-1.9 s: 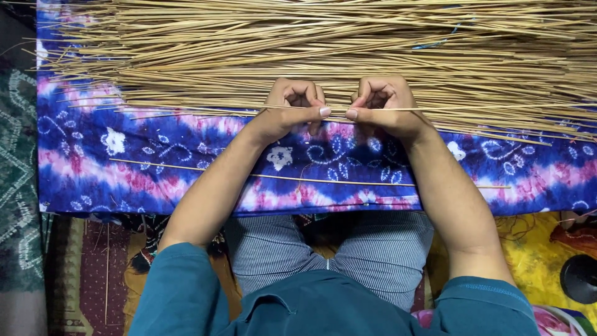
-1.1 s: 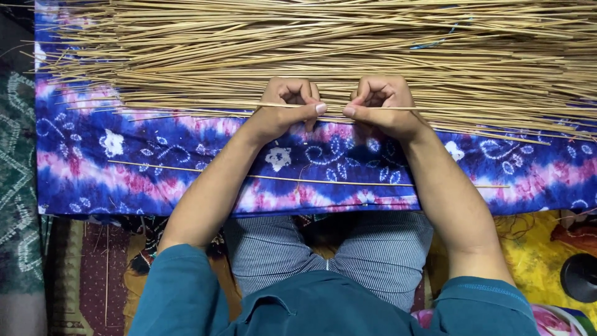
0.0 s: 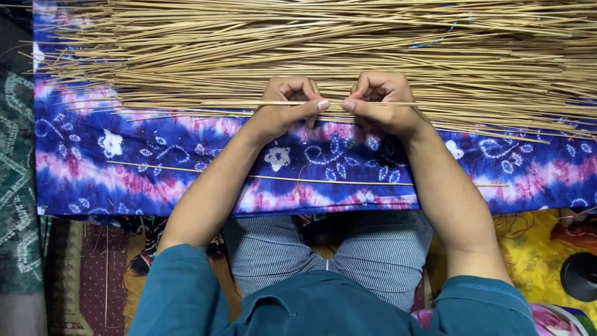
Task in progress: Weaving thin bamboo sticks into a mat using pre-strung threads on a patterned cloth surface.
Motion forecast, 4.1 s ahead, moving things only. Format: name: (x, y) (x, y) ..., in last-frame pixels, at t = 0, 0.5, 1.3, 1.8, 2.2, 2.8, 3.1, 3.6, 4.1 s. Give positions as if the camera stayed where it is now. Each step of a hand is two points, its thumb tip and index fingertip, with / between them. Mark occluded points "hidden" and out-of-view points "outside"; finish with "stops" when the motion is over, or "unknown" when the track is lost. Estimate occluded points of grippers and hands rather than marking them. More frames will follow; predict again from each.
thin bamboo stick: (373, 103) (373, 108) (373, 113) (380, 101) (380, 113) (381, 115) (381, 114) (384, 106) (384, 115)
left hand: (326, 106)/(315, 109) (324, 110)/(310, 114) (322, 115)/(306, 117) (322, 101)/(311, 104) (327, 112)/(312, 114) (327, 116)/(308, 118) (325, 113)/(309, 116) (324, 100)/(311, 109) (327, 117)/(310, 122)
right hand: (348, 104)/(355, 103) (348, 112)/(357, 111) (345, 119)/(351, 115) (355, 99)/(362, 99) (349, 111)/(358, 111) (344, 119)/(351, 117) (343, 116)/(350, 115) (353, 103)/(360, 103) (344, 120)/(351, 118)

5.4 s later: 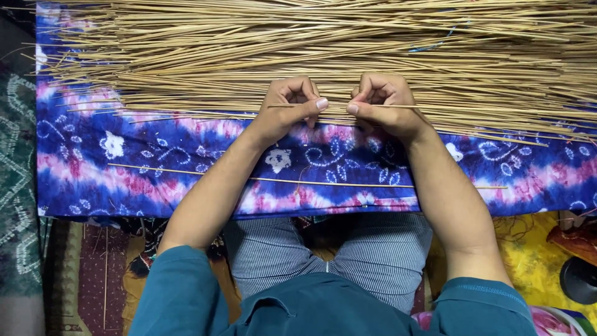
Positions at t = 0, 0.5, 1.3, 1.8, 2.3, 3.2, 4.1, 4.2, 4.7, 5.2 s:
thin bamboo stick: (388, 106) (389, 110) (390, 111) (405, 82) (404, 78) (404, 88) (404, 91) (404, 90) (399, 96) (398, 97)
left hand: (324, 104)/(315, 109) (327, 105)/(310, 113) (324, 106)/(305, 115) (300, 77)/(287, 92) (308, 83)/(295, 91) (325, 100)/(315, 103) (329, 107)/(313, 105) (329, 108)/(313, 106) (327, 103)/(307, 110) (331, 102)/(322, 102)
right hand: (351, 107)/(358, 105) (344, 114)/(353, 112) (344, 112)/(351, 110) (377, 77)/(390, 87) (377, 74)/(386, 82) (349, 94)/(354, 94) (347, 97)/(352, 98) (348, 96)/(352, 97) (342, 99)/(348, 103) (340, 97)/(347, 101)

